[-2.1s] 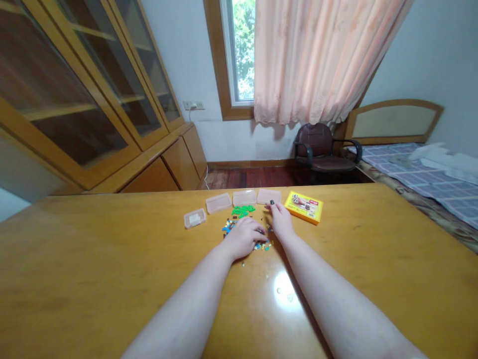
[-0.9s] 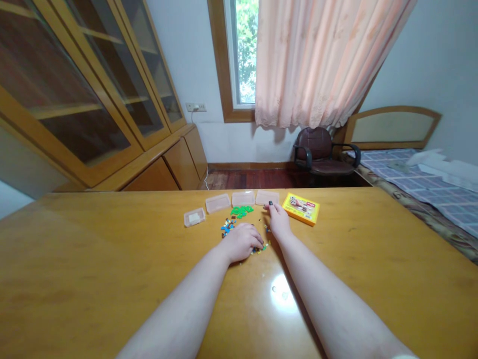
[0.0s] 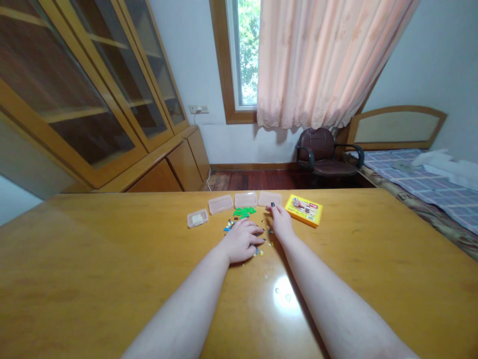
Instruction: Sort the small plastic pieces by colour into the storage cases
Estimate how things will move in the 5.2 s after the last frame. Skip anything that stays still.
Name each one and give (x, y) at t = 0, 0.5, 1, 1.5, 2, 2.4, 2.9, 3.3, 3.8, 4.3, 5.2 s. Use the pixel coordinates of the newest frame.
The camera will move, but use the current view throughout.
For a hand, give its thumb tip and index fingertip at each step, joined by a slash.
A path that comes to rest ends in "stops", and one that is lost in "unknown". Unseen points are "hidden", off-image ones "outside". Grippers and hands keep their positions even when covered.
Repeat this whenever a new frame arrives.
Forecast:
pile of small multicoloured plastic pieces: (257, 249) (253, 245) (254, 245) (253, 243) (252, 244) (253, 244) (252, 243) (252, 243) (253, 246) (251, 242) (245, 241)
left hand: (256, 246)/(266, 245) (248, 230)/(256, 220) (250, 228)/(252, 217) (245, 226)/(244, 215) (246, 225)/(244, 217) (246, 226)/(245, 217) (245, 225)/(245, 220) (244, 224)/(245, 220) (248, 230)/(255, 224) (232, 225)/(236, 218) (239, 235)/(235, 218)
right hand: (271, 204)/(266, 209) (271, 205)/(266, 210) (269, 206)/(264, 210) (269, 205)/(264, 210) (269, 207)/(264, 211) (269, 206)/(264, 210) (269, 206)/(264, 211) (269, 206)/(264, 210) (269, 205)/(264, 211) (259, 214)/(255, 218) (251, 245)/(250, 223)

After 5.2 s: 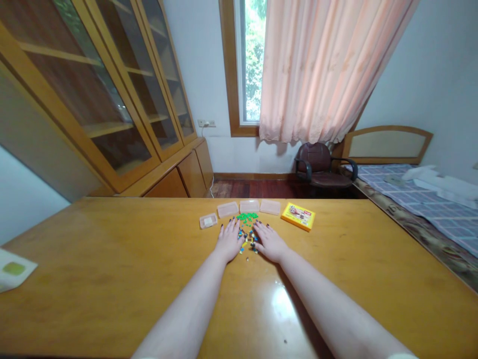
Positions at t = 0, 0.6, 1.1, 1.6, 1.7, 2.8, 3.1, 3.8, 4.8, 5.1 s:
left hand: (243, 237)/(240, 222) (248, 247)/(250, 231) (248, 230)/(247, 218) (244, 228)/(243, 218) (243, 228)/(243, 219) (249, 235)/(253, 233) stops
right hand: (253, 245)/(252, 227) (252, 253)/(249, 237) (254, 232)/(253, 221) (260, 223)/(261, 215) (257, 226)/(257, 217) (256, 224)/(258, 212) (255, 225)/(257, 215) (259, 230)/(253, 231) (260, 224)/(258, 222) (267, 216)/(273, 204)

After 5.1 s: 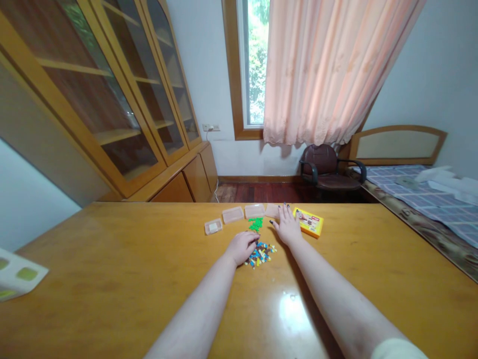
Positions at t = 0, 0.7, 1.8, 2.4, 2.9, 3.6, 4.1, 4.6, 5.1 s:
pile of small multicoloured plastic pieces: (260, 254) (265, 252) stops
left hand: (255, 244)/(262, 238) (261, 260)/(256, 239) (267, 248)/(270, 237) (254, 241)/(258, 238) (256, 245)/(263, 241) (256, 244)/(261, 234) (258, 246)/(264, 242) (261, 248)/(267, 244) (258, 246)/(262, 243)
right hand: (273, 221)/(279, 208) (271, 256)/(269, 238) (275, 244)/(271, 235) (273, 243)/(269, 231) (276, 246)/(271, 235) (274, 248)/(269, 241) (277, 242)/(274, 241) (276, 243)/(272, 238) (272, 248)/(268, 235)

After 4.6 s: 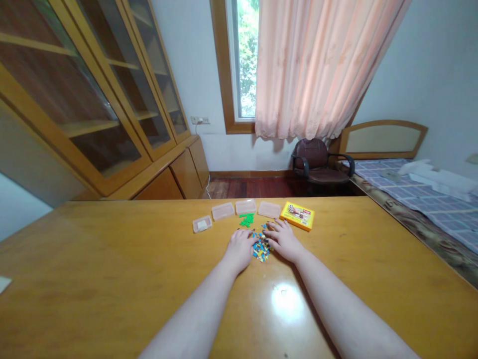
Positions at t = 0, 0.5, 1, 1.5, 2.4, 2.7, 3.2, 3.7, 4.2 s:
left hand: (253, 245)/(258, 240) (249, 243)/(253, 239) (248, 239)/(250, 229) (256, 242)/(257, 229) (254, 239)/(256, 228) (259, 241)/(261, 229) (257, 241)/(261, 236) stops
right hand: (267, 239)/(263, 233) (263, 244)/(259, 231) (259, 248)/(255, 233) (262, 243)/(258, 231) (267, 236)/(264, 228) (269, 236)/(265, 231) (271, 236)/(267, 230) (270, 238)/(266, 235) (271, 234)/(268, 235)

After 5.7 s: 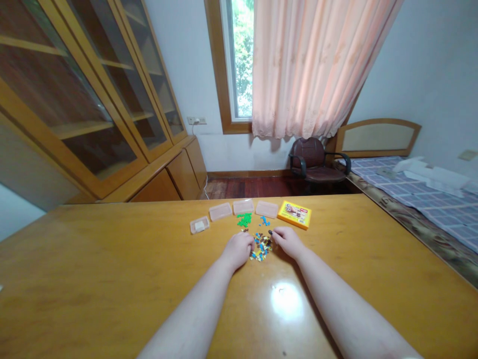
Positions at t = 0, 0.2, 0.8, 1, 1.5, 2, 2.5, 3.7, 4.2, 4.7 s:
left hand: (249, 245)/(254, 251) (251, 246)/(259, 248) (247, 243)/(255, 240) (248, 242)/(256, 236) (249, 242)/(254, 236) (251, 243)/(256, 234) (247, 242)/(254, 237) (246, 240)/(252, 239) (246, 239)/(253, 233) (241, 237)/(251, 231)
right hand: (271, 233)/(273, 244) (267, 235)/(268, 243) (265, 240)/(260, 235) (260, 245)/(256, 234) (266, 236)/(263, 227) (265, 239)/(260, 231) (260, 245)/(256, 235) (263, 239)/(259, 231) (258, 248)/(253, 235) (255, 252)/(250, 238)

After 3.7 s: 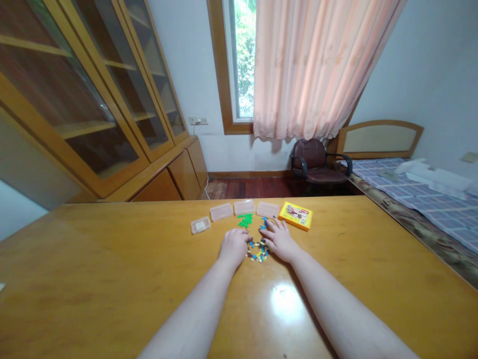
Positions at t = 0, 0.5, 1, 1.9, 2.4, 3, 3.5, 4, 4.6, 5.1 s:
left hand: (246, 240)/(252, 239) (246, 240)/(254, 234) (242, 237)/(251, 231) (244, 239)/(253, 235) (243, 239)/(253, 235) (243, 239)/(253, 235) (244, 238)/(251, 239) (247, 243)/(249, 246) (238, 242)/(240, 243) (245, 257)/(246, 246)
right hand: (263, 240)/(260, 231) (259, 249)/(254, 236) (256, 253)/(250, 239) (264, 239)/(260, 233) (266, 236)/(262, 230) (257, 251)/(252, 241) (257, 252)/(252, 245) (267, 233)/(263, 231) (261, 246)/(255, 240) (258, 250)/(253, 241)

